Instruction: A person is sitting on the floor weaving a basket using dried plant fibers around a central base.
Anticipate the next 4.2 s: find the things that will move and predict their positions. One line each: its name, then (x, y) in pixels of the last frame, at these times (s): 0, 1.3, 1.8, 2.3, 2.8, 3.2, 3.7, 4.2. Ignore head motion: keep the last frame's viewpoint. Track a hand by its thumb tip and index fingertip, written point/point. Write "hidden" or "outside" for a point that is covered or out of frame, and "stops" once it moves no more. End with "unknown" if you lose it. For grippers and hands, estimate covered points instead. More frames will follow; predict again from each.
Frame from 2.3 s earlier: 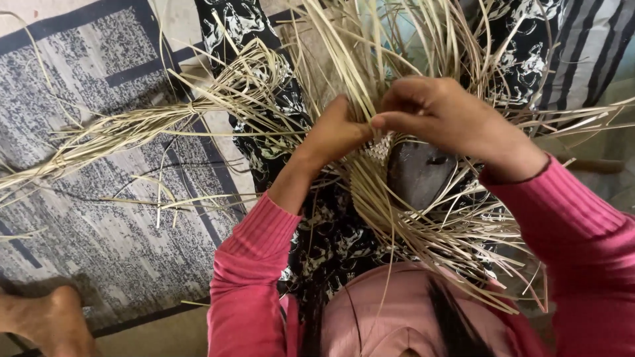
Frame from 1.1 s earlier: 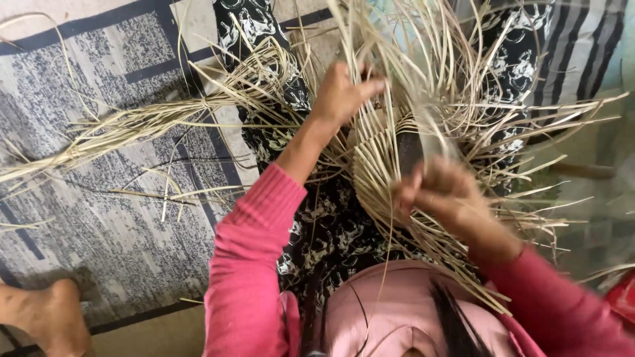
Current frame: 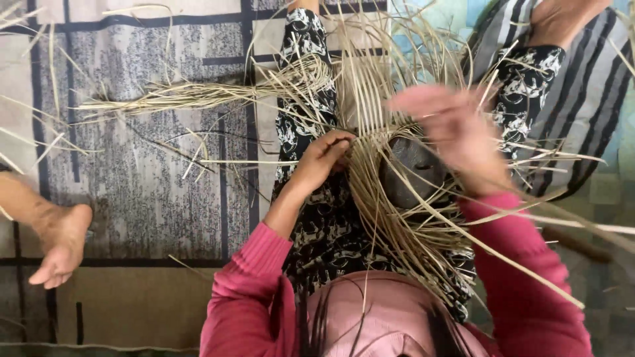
partly woven fiber basket on a round dark base: (402, 171) (411, 158) (409, 145) (408, 151) (405, 161) (401, 145) (398, 141) (400, 160)
left hand: (347, 143)/(355, 136) (398, 124)/(368, 130) (396, 109)/(386, 116) (391, 129)/(365, 132) (386, 136)/(374, 140) (404, 110)/(392, 122) (387, 108)/(373, 107) (382, 103)/(354, 107)
right hand: (443, 113)/(411, 111) (433, 150)/(430, 146) (394, 103)/(397, 105) (388, 191)/(376, 186) (405, 131)/(405, 137) (404, 100)/(396, 101) (437, 30)/(422, 32) (381, 122)/(368, 122)

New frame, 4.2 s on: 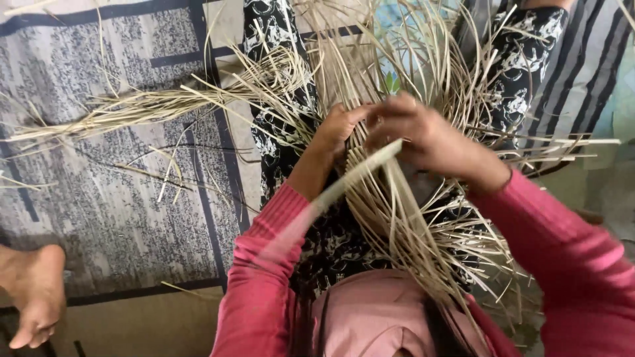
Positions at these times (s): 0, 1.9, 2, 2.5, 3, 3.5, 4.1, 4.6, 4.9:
partly woven fiber basket on a round dark base: (405, 178) (409, 182) (409, 185) (406, 182) (415, 187) (415, 189) (423, 198) (412, 175) (416, 165)
left hand: (377, 111)/(342, 109) (401, 189)/(396, 152) (401, 192)/(397, 156) (404, 199)/(401, 164) (405, 179)/(396, 146) (368, 160)/(360, 160) (388, 158)/(374, 163) (370, 151)/(360, 149) (354, 148)/(346, 152)
right hand: (381, 142)/(368, 146) outside (565, 168)/(554, 152) (386, 141)/(388, 133) (390, 153)/(391, 148) (258, 242)/(230, 256) (388, 144)/(390, 139) (386, 116)/(396, 113) (408, 79)/(417, 76)

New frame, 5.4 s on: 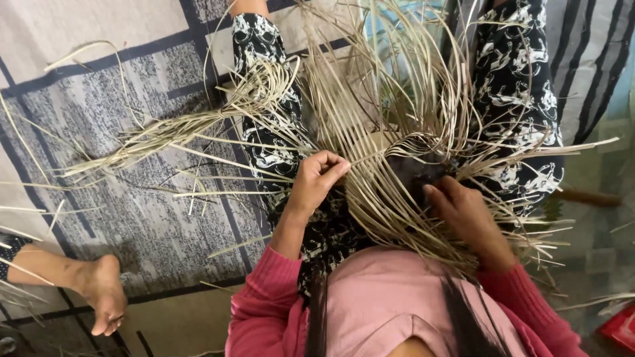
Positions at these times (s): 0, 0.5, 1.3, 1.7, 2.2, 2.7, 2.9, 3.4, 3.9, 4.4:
partly woven fiber basket on a round dark base: (402, 180) (398, 180) (378, 172) (372, 177) (369, 184) (362, 194) (353, 206) (361, 195) (364, 191) (376, 193)
left hand: (352, 164)/(351, 166) (352, 166)/(350, 172) (327, 182)/(330, 187) (320, 183)/(324, 188) (326, 191)/(332, 192) (326, 191)/(330, 190) (324, 198)/(325, 201) (323, 196)/(323, 196) (325, 190)/(329, 188) (332, 188)/(333, 188)
right hand: (424, 190)/(436, 198) (415, 169)/(413, 179) (393, 166)/(395, 167) (393, 179)/(411, 179) (368, 191)/(346, 176) (321, 193)/(313, 192) (290, 134)/(291, 153) (312, 208)/(322, 193) (331, 218)/(323, 204) (311, 195)/(325, 174)

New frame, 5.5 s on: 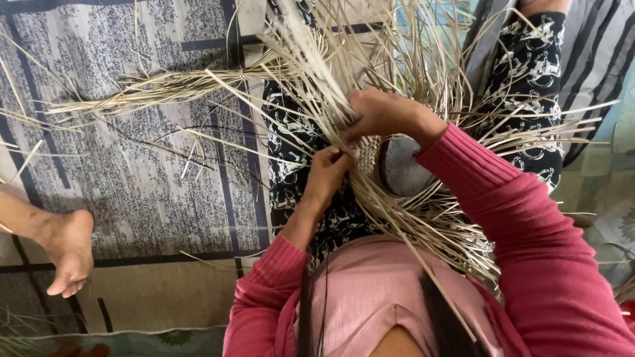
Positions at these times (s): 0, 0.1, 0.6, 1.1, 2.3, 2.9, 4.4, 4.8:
partly woven fiber basket on a round dark base: (399, 167) (398, 168) (402, 170) (402, 169) (405, 169) (404, 168) (411, 172) (402, 172)
left hand: (354, 155)/(356, 160) (356, 154)/(356, 156) (356, 151)/(360, 155) (365, 152)/(368, 151) (364, 141)/(371, 142) (378, 146)/(377, 138) (386, 136)/(386, 133) (387, 144)/(384, 131)
right hand: (341, 153)/(357, 135) (348, 163)/(365, 140) (364, 150)/(378, 143) (355, 147)/(374, 140) (367, 158)/(377, 144) (370, 142)/(376, 132) (391, 154)/(387, 151) (372, 109)/(374, 109)

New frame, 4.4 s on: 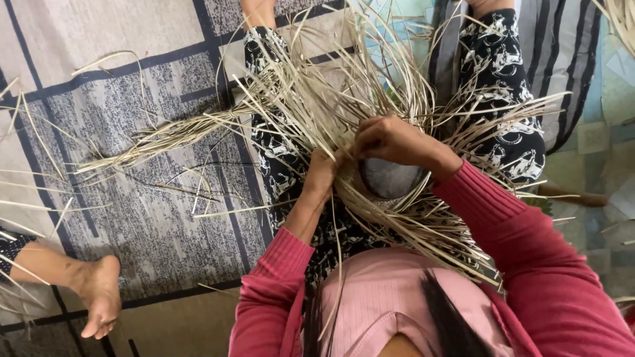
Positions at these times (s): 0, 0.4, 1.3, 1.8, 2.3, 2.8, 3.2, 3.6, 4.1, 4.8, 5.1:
partly woven fiber basket on a round dark base: (383, 171) (378, 173) (381, 167) (375, 159) (383, 170) (379, 165) (379, 173) (374, 168) (368, 164) (373, 151) (372, 146)
left hand: (354, 142)/(356, 140) (356, 149)/(353, 138) (358, 142)/(352, 134) (350, 147)/(331, 134) (343, 153)/(355, 144) (350, 144)/(357, 142) (339, 158)/(344, 134) (348, 150)/(336, 135) (345, 133)/(347, 139) (351, 138)/(348, 144) (353, 141)/(349, 140)
right hand: (360, 157)/(356, 155) (342, 122)/(343, 121) (354, 149)/(353, 145) (350, 54)/(346, 52) (347, 139)/(341, 130) (337, 131)/(338, 127) (314, 143)/(325, 145) (346, 126)/(350, 125) (321, 149)/(324, 145) (412, 203)/(418, 180) (449, 204)/(458, 174)

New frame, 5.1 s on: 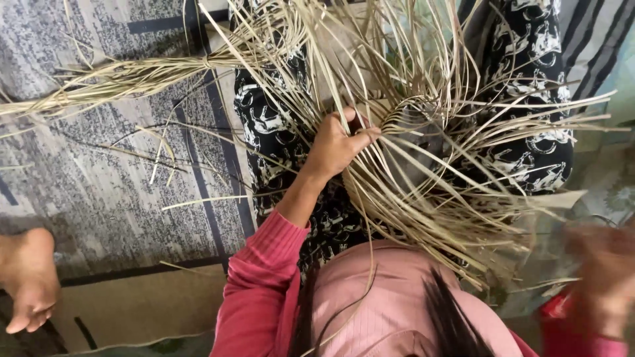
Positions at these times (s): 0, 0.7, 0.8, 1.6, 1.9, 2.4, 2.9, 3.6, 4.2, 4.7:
partly woven fiber basket on a round dark base: (403, 151) (391, 152) (391, 150) (402, 150) (405, 161) (414, 196) (411, 186) (418, 192) stops
left hand: (380, 141)/(373, 138) (384, 125)/(354, 154) (389, 127)/(351, 158) (376, 111)/(324, 92) (329, 0)/outside (306, 160)/(313, 153) (339, 169)/(341, 169) (327, 176)/(324, 174) (340, 131)/(348, 108) (307, 171)/(301, 170)
right hand: (494, 241)/(506, 204) (389, 132)/(381, 136) (390, 128)/(383, 133) (375, 61)/(396, 47) (402, 186)/(368, 180) (380, 180)/(360, 180) (365, 170)/(364, 156) (350, 139)/(346, 136) (421, 299)/(402, 280) (563, 307)/(524, 265)

